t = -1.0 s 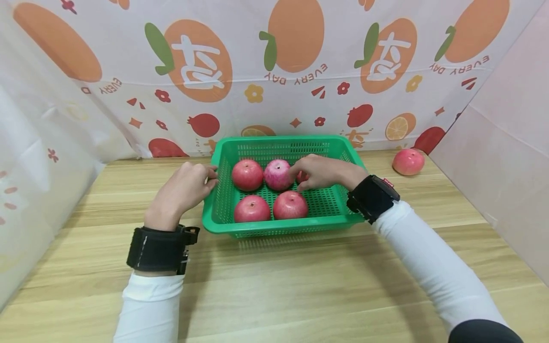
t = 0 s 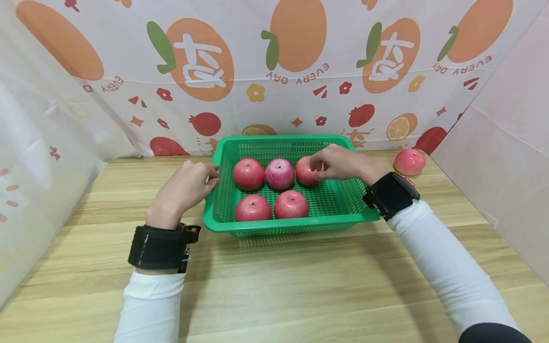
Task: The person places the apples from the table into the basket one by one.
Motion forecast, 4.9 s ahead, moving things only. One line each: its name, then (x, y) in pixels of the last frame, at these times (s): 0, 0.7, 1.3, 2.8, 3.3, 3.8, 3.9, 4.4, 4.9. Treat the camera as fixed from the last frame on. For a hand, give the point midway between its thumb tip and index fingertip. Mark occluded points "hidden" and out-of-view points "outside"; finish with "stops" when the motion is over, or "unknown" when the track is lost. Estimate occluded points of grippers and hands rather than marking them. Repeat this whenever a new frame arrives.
right hand: (301, 175) (311, 168) (317, 169) (335, 163) (345, 161) (357, 157) (360, 157) (371, 157) (379, 150)

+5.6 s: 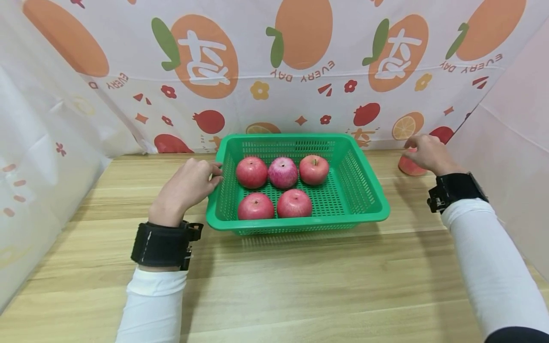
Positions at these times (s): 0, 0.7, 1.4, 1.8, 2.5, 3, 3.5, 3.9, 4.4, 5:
red apple: (413, 164) (413, 164) (411, 161) (411, 161) (410, 162) (410, 167) (411, 172) (410, 174) (412, 173) (410, 165)
right hand: (393, 150) (395, 154) (400, 159) (399, 159) (397, 162) (397, 164) (396, 168) (394, 171) (395, 170) (395, 163)

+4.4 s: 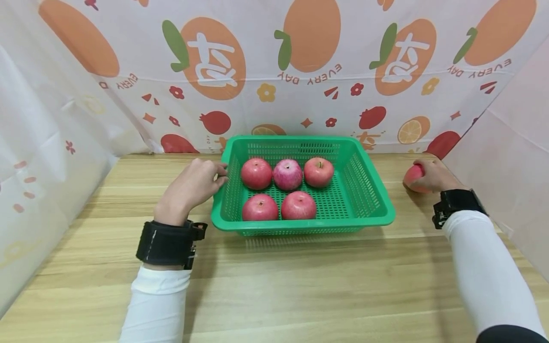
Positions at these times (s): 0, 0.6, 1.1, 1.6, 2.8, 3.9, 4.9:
red apple: (418, 177) (417, 169) (412, 163) (411, 160) (405, 152) (392, 142) (372, 147)
right hand: (401, 173) (400, 166) (396, 158) (394, 155) (385, 148) (372, 141) (351, 146)

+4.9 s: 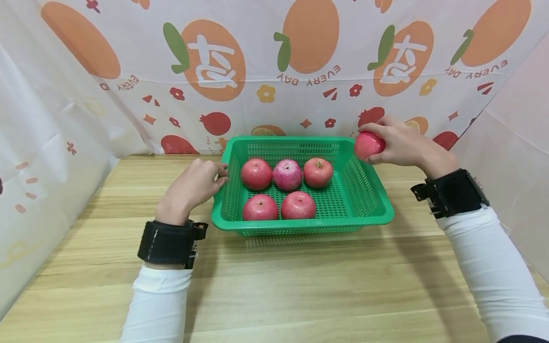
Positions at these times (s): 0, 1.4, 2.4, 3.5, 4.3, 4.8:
red apple: (371, 147) (350, 153) (337, 162) (331, 171) (331, 183) (334, 188)
right hand: (350, 146) (329, 154) (317, 164) (309, 172) (309, 181) (309, 188)

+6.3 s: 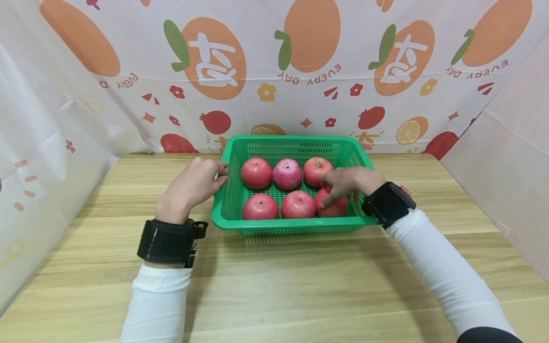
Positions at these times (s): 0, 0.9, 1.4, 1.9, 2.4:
right hand: (306, 197) (326, 172) (344, 168) (350, 169) (355, 172)

